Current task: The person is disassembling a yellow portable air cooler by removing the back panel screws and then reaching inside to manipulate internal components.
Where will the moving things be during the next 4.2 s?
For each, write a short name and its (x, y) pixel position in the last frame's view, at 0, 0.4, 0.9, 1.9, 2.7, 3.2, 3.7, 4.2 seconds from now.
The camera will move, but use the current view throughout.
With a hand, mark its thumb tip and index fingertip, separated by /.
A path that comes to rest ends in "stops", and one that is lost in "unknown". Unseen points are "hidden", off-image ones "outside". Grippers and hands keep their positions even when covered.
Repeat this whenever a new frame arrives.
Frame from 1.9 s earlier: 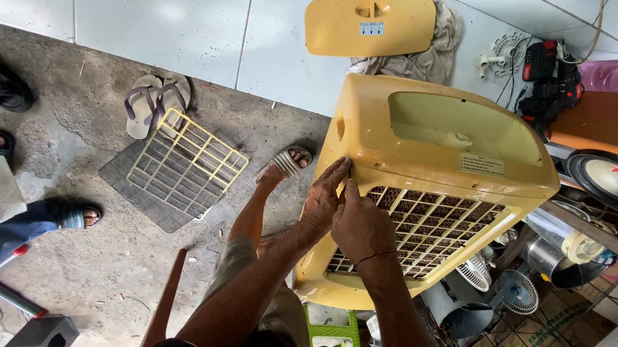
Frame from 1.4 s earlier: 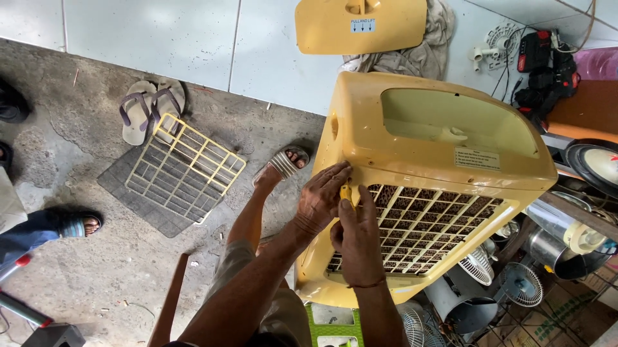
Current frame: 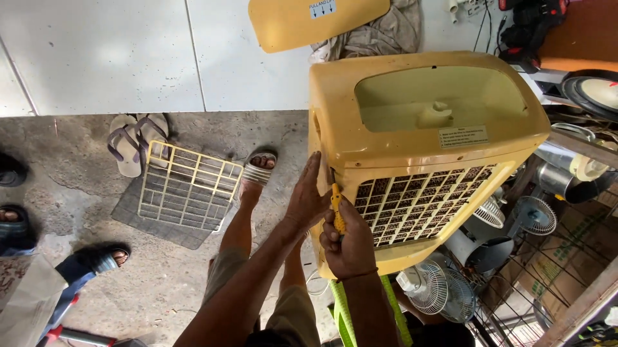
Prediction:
yellow-handled screwdriver: (336, 200) (336, 202) (336, 188) (355, 277) (373, 316) (383, 295) (415, 288) (388, 288)
yellow back panel with honeycomb pad: (417, 210) (417, 210) (417, 210) (417, 210) (415, 211) (417, 213) (405, 202) (400, 198)
left hand: (334, 187)/(319, 151) (348, 181)/(318, 145) (332, 164)/(321, 138) (348, 251)/(338, 252) (366, 272)/(344, 261) (369, 277)/(345, 262) (369, 277)/(345, 260) (366, 274)/(341, 259)
right hand: (343, 204)/(333, 193) (342, 204)/(333, 193) (341, 195)/(338, 184) (351, 287)/(351, 267) (363, 317)/(360, 316) (390, 291)/(385, 287) (404, 281)/(403, 283) (387, 279)/(381, 273)

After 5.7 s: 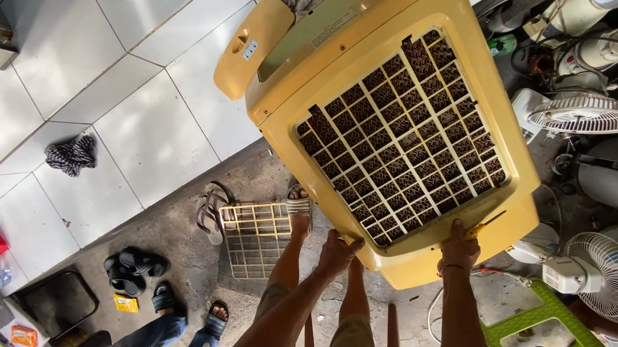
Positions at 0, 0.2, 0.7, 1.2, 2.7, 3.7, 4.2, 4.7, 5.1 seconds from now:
yellow-handled screwdriver: (477, 229) (474, 228) (468, 230) (468, 226) (452, 255) (443, 260) (438, 262) (464, 249) (504, 94)
yellow back panel with honeycomb pad: (401, 143) (398, 141) (406, 141) (411, 133) (396, 153) (397, 153) (402, 150) (401, 144) (409, 142)
left hand: (366, 240)/(345, 235) (363, 238)/(344, 236) (384, 79)/(366, 54) (405, 8)/outside (410, 5)/(364, 16) (407, 6)/(365, 13) (402, 4)/(369, 15) (405, 21)/(367, 13) (417, 25)/(377, 10)
right hand: (458, 219)/(457, 231) (457, 220)/(454, 231) (452, 220)/(448, 228) (451, 221)/(448, 232) (437, 245)/(429, 249) (428, 254)/(420, 260) (426, 252)/(416, 260) (454, 244)/(444, 248) (494, 93)/(486, 105)

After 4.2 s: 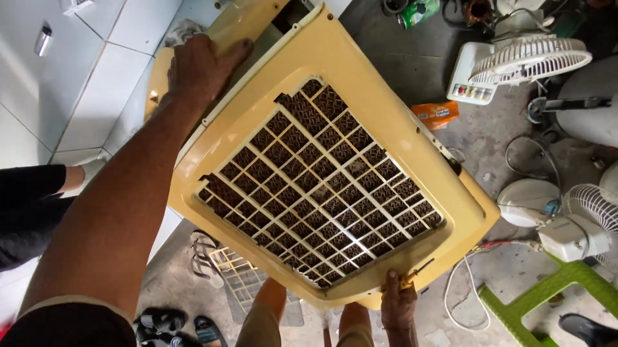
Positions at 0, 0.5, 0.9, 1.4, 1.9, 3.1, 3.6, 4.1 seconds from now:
yellow-handled screwdriver: (408, 279) (430, 260) (393, 105) (420, 130) (444, 300) outside hidden hidden
yellow back panel with honeycomb pad: (321, 185) (325, 177) (314, 189) (313, 223) outside outside outside outside
left hand: (248, 46)/(221, 68) (260, 62)/(224, 63) (269, 65)/(227, 60) (257, 70)/(232, 44) outside/(179, 291) outside outside outside
right hand: (394, 272)/(387, 282) (417, 259)/(411, 262) (378, 110)/(384, 117) (412, 139)/(415, 150) (418, 322)/(407, 310) (471, 341)/(427, 317) unknown

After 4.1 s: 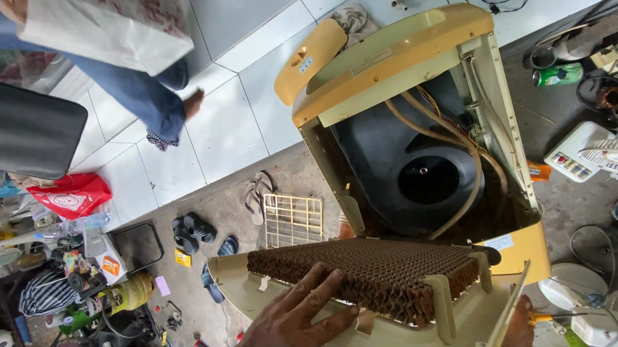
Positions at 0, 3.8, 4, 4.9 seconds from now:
yellow back panel with honeycomb pad: (372, 287) (414, 330) (387, 301) (340, 286)
left hand: outside/(357, 309) (367, 246)/(351, 221) (370, 230)/(358, 198) (279, 310)/(240, 289)

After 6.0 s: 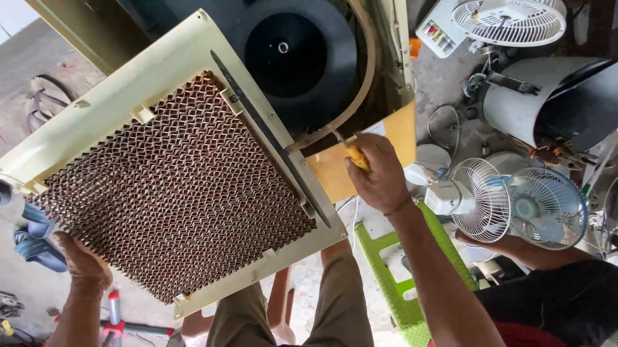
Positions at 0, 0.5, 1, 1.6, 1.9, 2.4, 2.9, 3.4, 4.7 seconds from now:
yellow-handled screwdriver: (354, 153) (312, 151) (314, 164) (370, 175) (332, 232) (169, 154) (186, 126) (170, 127) hidden
yellow back panel with honeycomb pad: (174, 188) (185, 169) (195, 166) (201, 171) (193, 161) (174, 148) (164, 140) (157, 139) (109, 179)
tan water hose: (371, 58) (371, 58) (371, 58) (371, 58) (371, 58) (366, 55) (374, 58) (384, 32) (384, 32)
left hand: (49, 240)/(75, 220) (81, 202)/(105, 185) (108, 192)/(125, 176) (116, 181)/(100, 188) (217, 224)/(208, 195) (196, 141)/(158, 116) (228, 140)/(172, 101) (208, 142)/(154, 107) (92, 211)/(95, 207)
right hand: (347, 158)/(348, 146) (317, 153)/(311, 142) (318, 147)/(318, 145) (357, 182)/(361, 162) (326, 240)/(327, 230) (311, 172)/(307, 154) (299, 175)/(315, 169) (319, 175)/(316, 146) (100, 287)/(77, 253)

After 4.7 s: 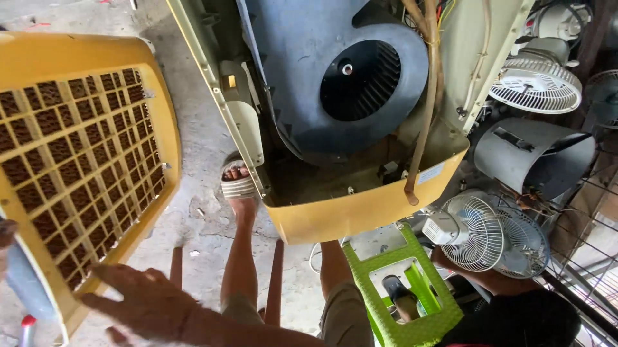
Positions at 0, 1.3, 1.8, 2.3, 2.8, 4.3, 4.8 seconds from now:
yellow-handled screwdriver: hidden hidden hidden hidden hidden (307, 255) (459, 153)
yellow back panel with honeycomb pad: (77, 178) (95, 123) (102, 117) (91, 115) (73, 132) (95, 125) (95, 125)
black blower wheel: (360, 80) (355, 68) (362, 68) (359, 69) (358, 80) (364, 76) (364, 76)
left hand: (51, 219)/(51, 213) (240, 164)/(242, 168) (238, 166)/(240, 167) (238, 166)/(240, 168) (242, 169)/(243, 166) (293, 224)/(307, 217) (423, 86)/(432, 54)
right hand: (112, 332)/(84, 288) (357, 91)/(368, 58) (333, 95)/(337, 106) (353, 98)/(366, 89) (334, 98)/(333, 103) (318, 232)/(301, 229) (451, 160)/(451, 159)

